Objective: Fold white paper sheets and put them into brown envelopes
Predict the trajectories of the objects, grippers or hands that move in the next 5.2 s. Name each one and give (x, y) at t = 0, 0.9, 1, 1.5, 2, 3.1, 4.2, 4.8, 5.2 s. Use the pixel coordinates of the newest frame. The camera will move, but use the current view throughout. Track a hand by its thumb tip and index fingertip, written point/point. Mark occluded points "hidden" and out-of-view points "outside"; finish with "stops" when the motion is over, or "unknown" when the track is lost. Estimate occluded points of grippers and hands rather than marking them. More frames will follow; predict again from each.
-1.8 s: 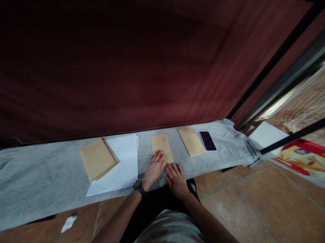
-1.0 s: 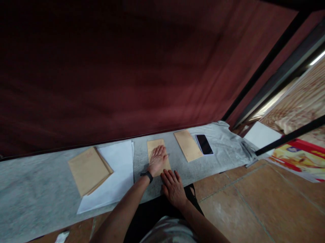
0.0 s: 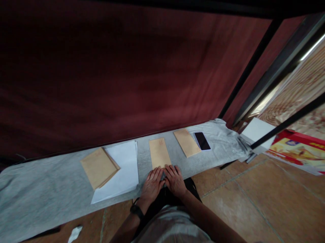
left hand: (163, 180)/(163, 171) (165, 180)/(166, 169) (165, 180)/(165, 169) (165, 180)/(165, 169) (166, 163)/(166, 155) (168, 176)/(167, 163) (163, 187)/(161, 169) stops
right hand: (164, 180)/(163, 170) (166, 156)/(163, 151) (165, 153)/(163, 148) (166, 171)/(162, 163) (167, 177)/(163, 169) (169, 177)/(164, 170) (164, 180)/(160, 171) (170, 176)/(167, 167) (164, 178)/(161, 169)

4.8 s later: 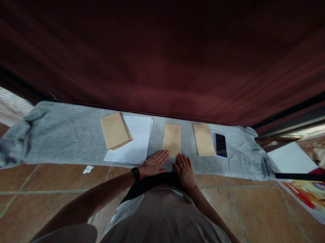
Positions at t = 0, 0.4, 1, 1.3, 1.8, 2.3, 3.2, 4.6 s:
left hand: (167, 171)/(170, 156) (167, 171)/(170, 156) (167, 172)/(171, 157) (166, 172)/(171, 158) (166, 171)/(170, 156) (171, 166)/(173, 154) (172, 168)/(175, 156) (173, 169)/(177, 159)
right hand: (177, 166)/(177, 156) (171, 166)/(170, 156) (178, 160)/(181, 151) (179, 156)/(180, 151) (176, 156)/(176, 156) (178, 154)/(178, 155) (182, 159)/(181, 154) (180, 144)/(179, 137)

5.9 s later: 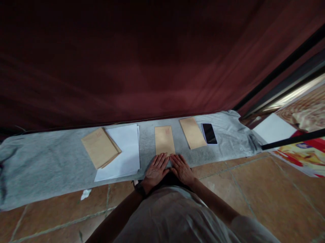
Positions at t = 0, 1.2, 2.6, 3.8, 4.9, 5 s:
brown envelope: (165, 142) (164, 142) (164, 143) (156, 142) (165, 143) (166, 143)
left hand: (169, 170)/(169, 158) (168, 147)/(165, 138) (167, 162)/(171, 159) (161, 153)/(160, 154) (163, 160)/(163, 164) (163, 160)/(163, 164)
right hand: (171, 170)/(169, 159) (172, 168)/(169, 158) (174, 152)/(171, 150) (172, 150)/(170, 151) (175, 160)/(172, 152) (171, 165)/(168, 156)

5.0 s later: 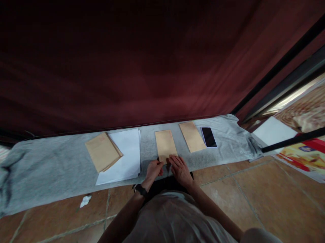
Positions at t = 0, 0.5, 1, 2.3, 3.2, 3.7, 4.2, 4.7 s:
left hand: (164, 163)/(163, 167) (170, 154)/(172, 148) (174, 146)/(174, 138) (167, 177)/(167, 164) (165, 177)/(166, 164) (164, 176)/(166, 164) (165, 175)/(166, 164) (166, 174)/(168, 163)
right hand: (172, 168)/(168, 159) (171, 170)/(168, 160) (171, 169)/(168, 160) (177, 170)/(175, 161) (172, 157)/(170, 148) (171, 158)/(170, 149) (177, 166)/(175, 159) (176, 158)/(177, 156)

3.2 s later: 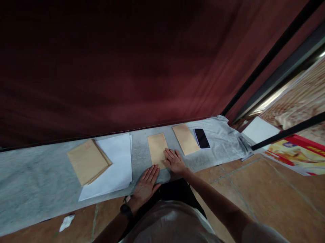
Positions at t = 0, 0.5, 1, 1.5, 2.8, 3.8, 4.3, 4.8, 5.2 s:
brown envelope: (159, 151) (158, 150) (159, 151) (160, 150) (160, 150) (169, 143) (183, 139) stops
left hand: (159, 184)/(160, 170) (159, 183)/(160, 170) (159, 182)/(160, 170) (161, 180)/(162, 169) (162, 169)/(161, 170) (166, 165)/(162, 155) (156, 168)/(156, 160) (156, 170)/(159, 163) (155, 171)/(159, 164)
right hand: (166, 161)/(164, 152) (165, 163)/(163, 153) (172, 171)/(169, 164) (170, 162)/(171, 160) (172, 163)/(173, 166) (172, 163)/(175, 165) (190, 151)/(193, 156) (193, 147)/(194, 152) (192, 148)/(193, 152)

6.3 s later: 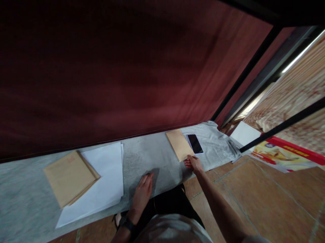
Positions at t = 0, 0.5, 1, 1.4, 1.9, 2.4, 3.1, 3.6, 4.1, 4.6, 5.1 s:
white paper sheet: (102, 180) (102, 180) (102, 180) (102, 180) (101, 180) (101, 179) (122, 175) (159, 166) (156, 165) (154, 164) (154, 166)
left hand: (150, 182)/(155, 175) (149, 186)/(154, 180) (126, 200)/(118, 189) (122, 199)/(121, 190) (118, 195)/(123, 188) (118, 190)/(120, 190) (143, 187)/(148, 182) (137, 170)/(138, 165) (126, 177)/(130, 169) (148, 170)/(143, 162) (140, 162)/(136, 158)
right hand: (187, 155)/(188, 160) (183, 160)/(183, 165) (165, 177)/(163, 168) (166, 176)/(163, 168) (166, 177)/(163, 169) (166, 176)/(163, 168) (153, 166)/(147, 168) (171, 162)/(172, 164) unknown

